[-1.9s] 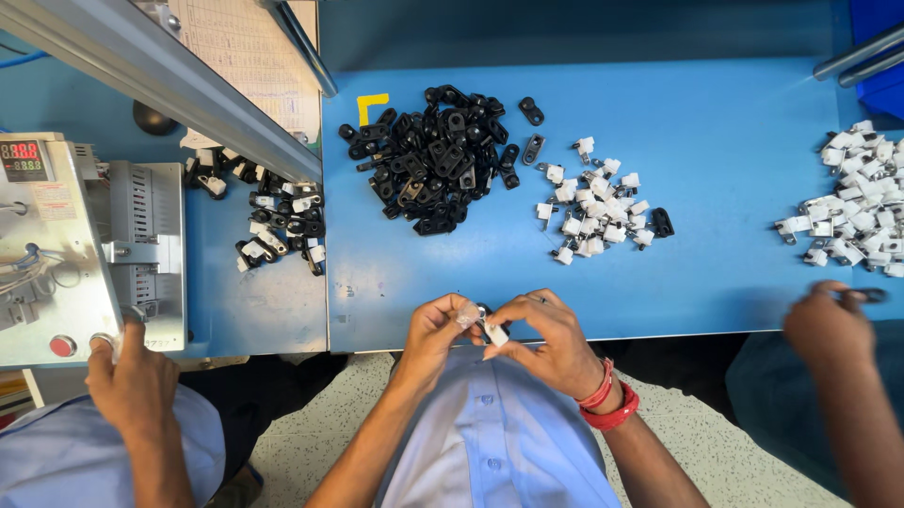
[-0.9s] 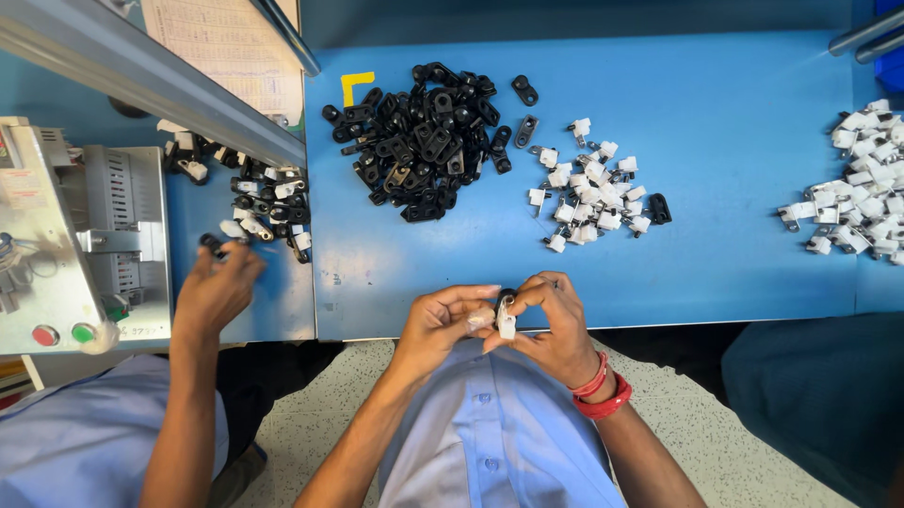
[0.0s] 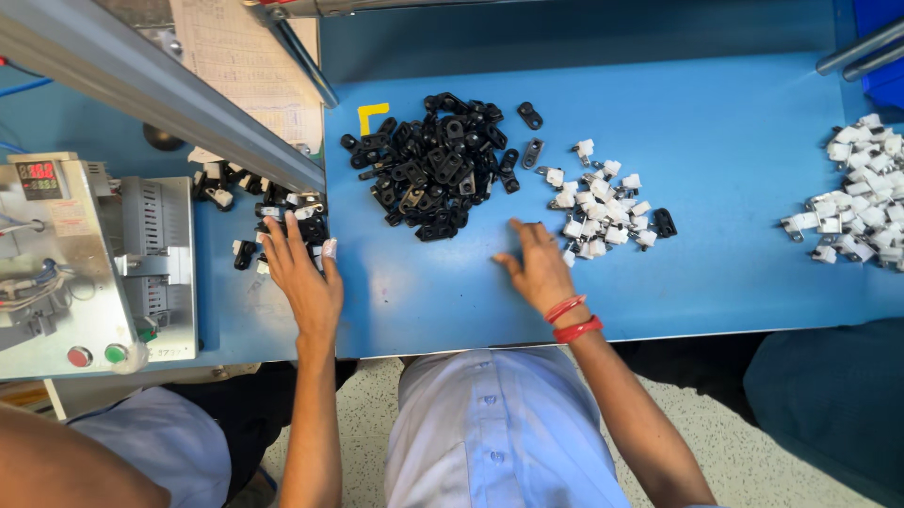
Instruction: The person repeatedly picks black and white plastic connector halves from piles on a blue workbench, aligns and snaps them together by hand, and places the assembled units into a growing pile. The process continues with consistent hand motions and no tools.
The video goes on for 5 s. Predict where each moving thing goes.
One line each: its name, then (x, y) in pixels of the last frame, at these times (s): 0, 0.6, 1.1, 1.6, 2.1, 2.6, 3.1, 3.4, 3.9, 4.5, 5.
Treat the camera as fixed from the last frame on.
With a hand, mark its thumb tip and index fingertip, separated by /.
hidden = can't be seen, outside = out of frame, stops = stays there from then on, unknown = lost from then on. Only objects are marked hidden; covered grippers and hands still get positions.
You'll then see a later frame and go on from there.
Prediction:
black connector half: (533, 152) (517, 231) (506, 288) (489, 295) (485, 317) (506, 370) (499, 343) (510, 332) (495, 308) (482, 298) (499, 302)
white connector half: hidden hidden (545, 278) (505, 293) (495, 300) (498, 342) (506, 341) (511, 330) (514, 314) (493, 319) (507, 321)
left hand: (330, 246)/(291, 214) (543, 168)/(553, 133) (480, 281)/(475, 270) (479, 294)/(480, 268) (473, 312)/(472, 285) (477, 337)/(474, 321) (487, 347)/(487, 319) (483, 335)/(489, 328) (473, 303)/(484, 300) (472, 291)/(479, 291) (488, 306)/(496, 290)
right hand: (497, 258)/(514, 221) (516, 264)/(517, 248) (537, 287)/(541, 271) (502, 304)/(502, 278) (497, 310)/(493, 290) (516, 336)/(497, 327) (505, 355)/(512, 329) (504, 346)/(527, 327) (504, 314)/(519, 298) (486, 332)/(493, 304) (495, 336)/(510, 303)

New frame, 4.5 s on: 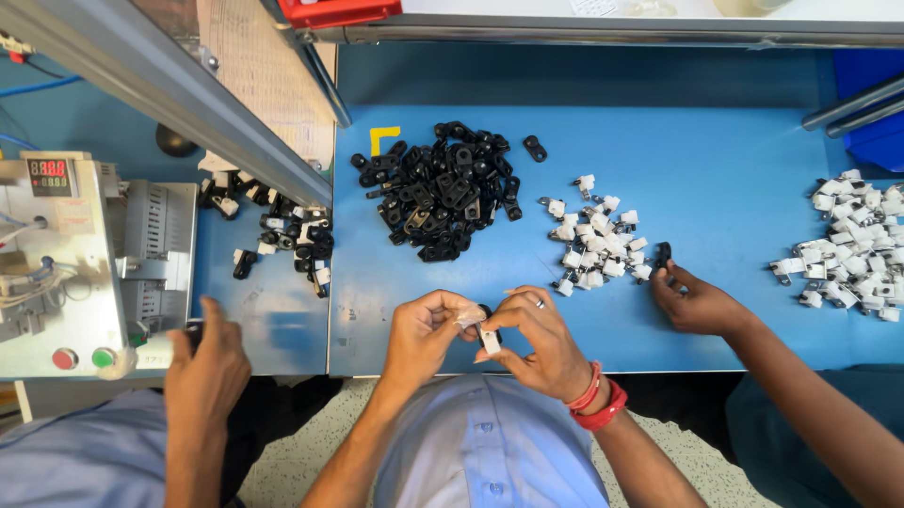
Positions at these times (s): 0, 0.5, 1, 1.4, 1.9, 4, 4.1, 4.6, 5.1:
black connector half: (483, 316) (499, 319) (502, 308) (488, 297) hidden hidden hidden (361, 231) (361, 231)
white connector half: (490, 340) (503, 343) (509, 328) (497, 316) hidden hidden hidden (369, 226) (369, 226)
black connector half: (535, 148) (535, 148) (535, 148) (535, 148) (535, 148) hidden hidden hidden (517, 349)
left hand: (469, 311)/(476, 311) (484, 327)/(493, 312) (474, 320)/(487, 302) (462, 299)/(476, 293) (324, 266)/(310, 226) (508, 299)/(507, 282) (508, 305)/(508, 287) (516, 363)/(523, 356) (503, 359)/(504, 358)
right hand: (481, 352)/(491, 324) (491, 357)/(508, 325) (493, 342)/(513, 313) (486, 325)/(496, 301) (532, 228)/(550, 197) outside (857, 325)/(884, 311) (532, 374)/(549, 357) (522, 365)/(544, 342)

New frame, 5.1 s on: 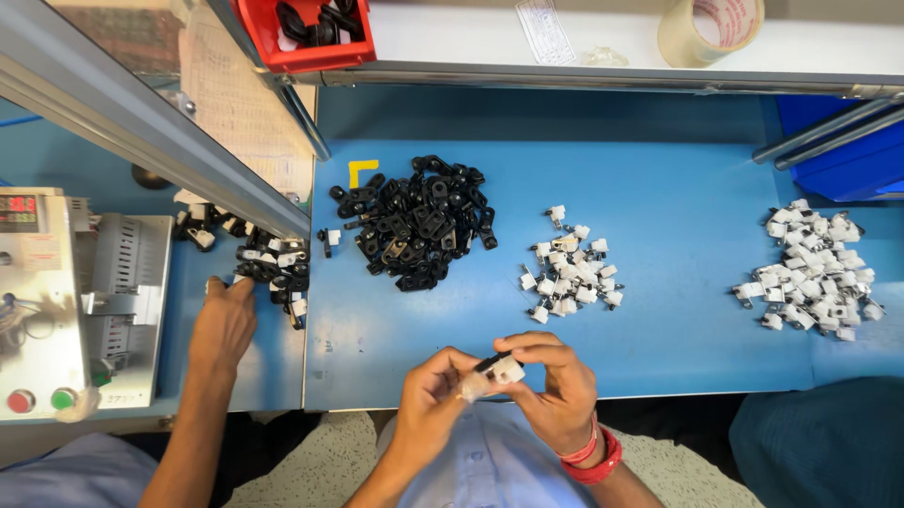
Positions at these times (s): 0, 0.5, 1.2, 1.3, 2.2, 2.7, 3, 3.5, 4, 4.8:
black connector half: (490, 364) (477, 361) (533, 367) (548, 352) (457, 368) (331, 296) stops
white connector half: (506, 371) (493, 375) (540, 395) (555, 375) (465, 364) (376, 316) (327, 290) stops
black connector half: hidden hidden hidden hidden hidden hidden (397, 293) (455, 363) (481, 413) (487, 377)
white connector half: hidden hidden hidden hidden hidden hidden (494, 346) (472, 364) (495, 402) (496, 385)
left hand: (477, 375)/(480, 375) (446, 376)/(452, 369) (494, 404)/(494, 377) (511, 374)/(520, 352) (435, 360)/(448, 346) (375, 312)/(366, 292) (392, 305)/(386, 294) (441, 372)/(444, 337) (473, 396)/(475, 401) (475, 387)/(475, 387)
right hand: (495, 379)/(516, 356) (469, 382)/(501, 367) (526, 406)/(541, 382) (538, 396)/(557, 362) (457, 255)/(422, 272) (426, 241)/(408, 234) (437, 233)/(425, 237) (477, 370)/(475, 350) (507, 400)/(493, 386) (479, 399)/(503, 377)

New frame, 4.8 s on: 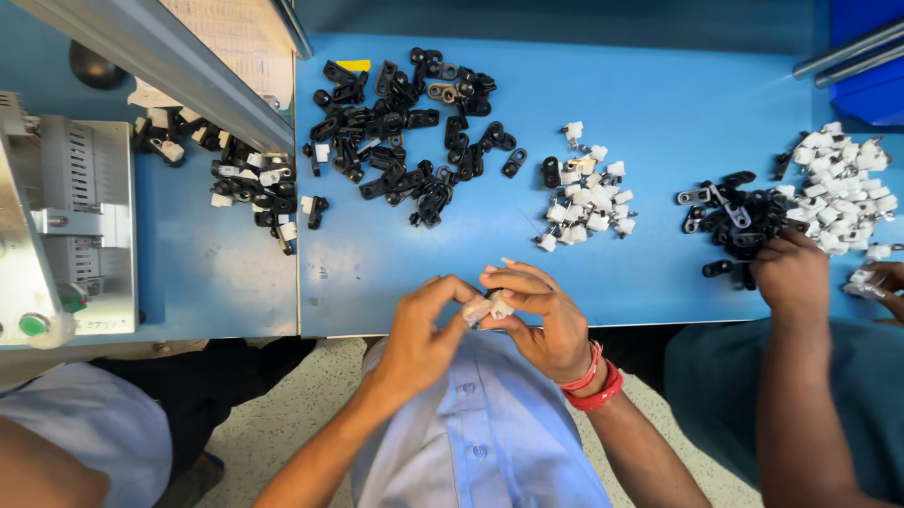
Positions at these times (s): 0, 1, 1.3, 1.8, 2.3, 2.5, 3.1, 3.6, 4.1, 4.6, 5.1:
black connector half: (490, 299) (472, 293) (487, 303) (468, 305) (462, 301) (483, 302) (502, 282) (494, 283) hidden hidden hidden
white connector half: (500, 308) (488, 288) (495, 294) (481, 317) (480, 327) (495, 327) (508, 304) (506, 288) (228, 204) hidden hidden
bunch of black and white connectors: (256, 183) (256, 183) (256, 183) (256, 183) (256, 183) (256, 183) (256, 183) (256, 183) (256, 183) (255, 194) (213, 192)
left hand: (476, 310)/(475, 310) (454, 286)/(455, 295) (473, 284)/(467, 288) (453, 309)/(465, 304) (457, 304)/(459, 299) (459, 309)/(471, 294) (476, 306)/(487, 282) (482, 295)/(487, 269) (324, 171)/(299, 156) (311, 201)/(248, 165) (226, 222)/(172, 205)
right hand: (482, 322)/(510, 298) (480, 299)/(497, 259) (496, 302)/(504, 255) (486, 312)/(489, 296) (467, 347)/(474, 308) (486, 353)/(494, 312) (487, 327)/(508, 290) (506, 299)/(505, 263) (493, 306)/(492, 259) (518, 283)/(525, 249) (541, 266)/(543, 243)

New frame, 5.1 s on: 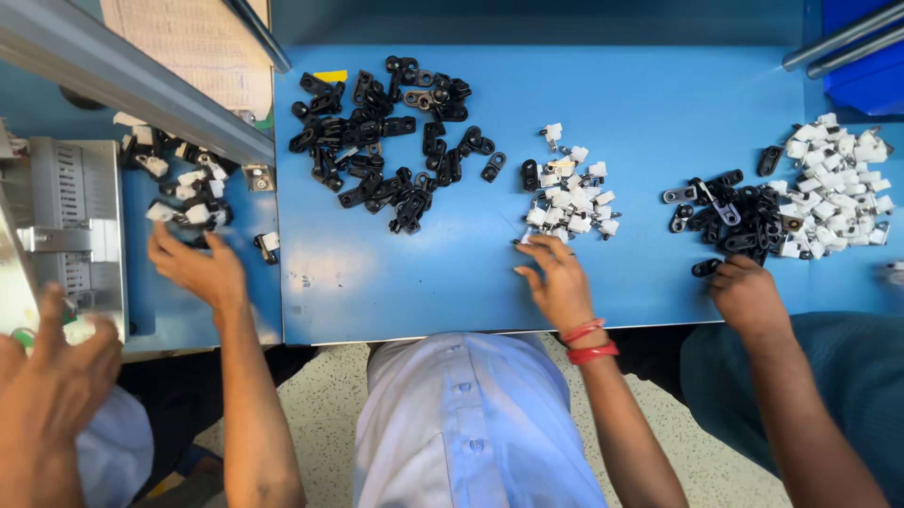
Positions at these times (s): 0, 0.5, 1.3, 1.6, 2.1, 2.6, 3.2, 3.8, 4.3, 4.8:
black connector half: hidden hidden (478, 269) (449, 302) (463, 298) (461, 352) (473, 293) (485, 311) (479, 301) (496, 335)
white connector half: (525, 243) (489, 260) (494, 270) (460, 292) (477, 300) (469, 337) (482, 315) (500, 325) (500, 319) (500, 365)
bunch of black and white connectors: (194, 200) (210, 217) stops
left hand: (211, 229)/(156, 215) (428, 236)/(425, 209) (468, 285)/(473, 250) (438, 291)/(450, 283) (459, 320)/(454, 306) (449, 330)/(443, 323) (459, 314)/(464, 280) (461, 323)/(467, 316) (461, 311)/(470, 301) (451, 336)/(482, 319)
right hand: (521, 267)/(522, 244) (489, 267)/(489, 252) (492, 277)/(496, 257) (467, 299)/(458, 280) (486, 308)/(468, 284) (480, 331)/(463, 316) (482, 326)/(487, 290) (480, 327)/(508, 307) (485, 335)/(506, 309) (480, 381)/(504, 340)

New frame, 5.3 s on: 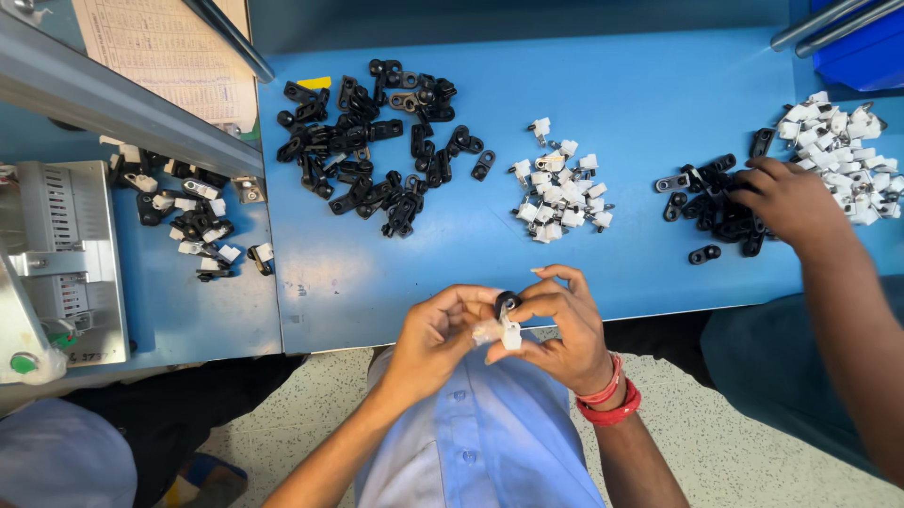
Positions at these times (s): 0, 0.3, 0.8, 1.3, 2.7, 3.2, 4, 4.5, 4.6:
black connector half: (507, 305) (481, 297) hidden hidden hidden hidden hidden hidden hidden
white connector half: (511, 334) (494, 296) (250, 226) stops
black connector half: hidden hidden hidden (417, 240) (475, 290) (493, 297) (442, 319) (467, 319) (476, 321)
white connector half: hidden hidden (529, 209) (522, 256) (480, 307) (505, 304) (458, 344) (474, 347) (481, 350)
left hand: (486, 324)/(497, 295) (457, 309)/(466, 277) (307, 244)/(284, 221) (424, 254)/(408, 219) (456, 311)/(462, 291) (458, 317)/(473, 299) (437, 322)/(441, 312) (436, 338)/(454, 310) (458, 337)/(469, 308)
right hand: (489, 354)/(518, 310) (494, 312)/(496, 265) (539, 226)/(525, 201) (512, 267)/(520, 247) (475, 324)/(488, 296) (487, 317)/(518, 295) (434, 363)/(460, 325) (444, 370)/(474, 330) (448, 371)/(481, 328)

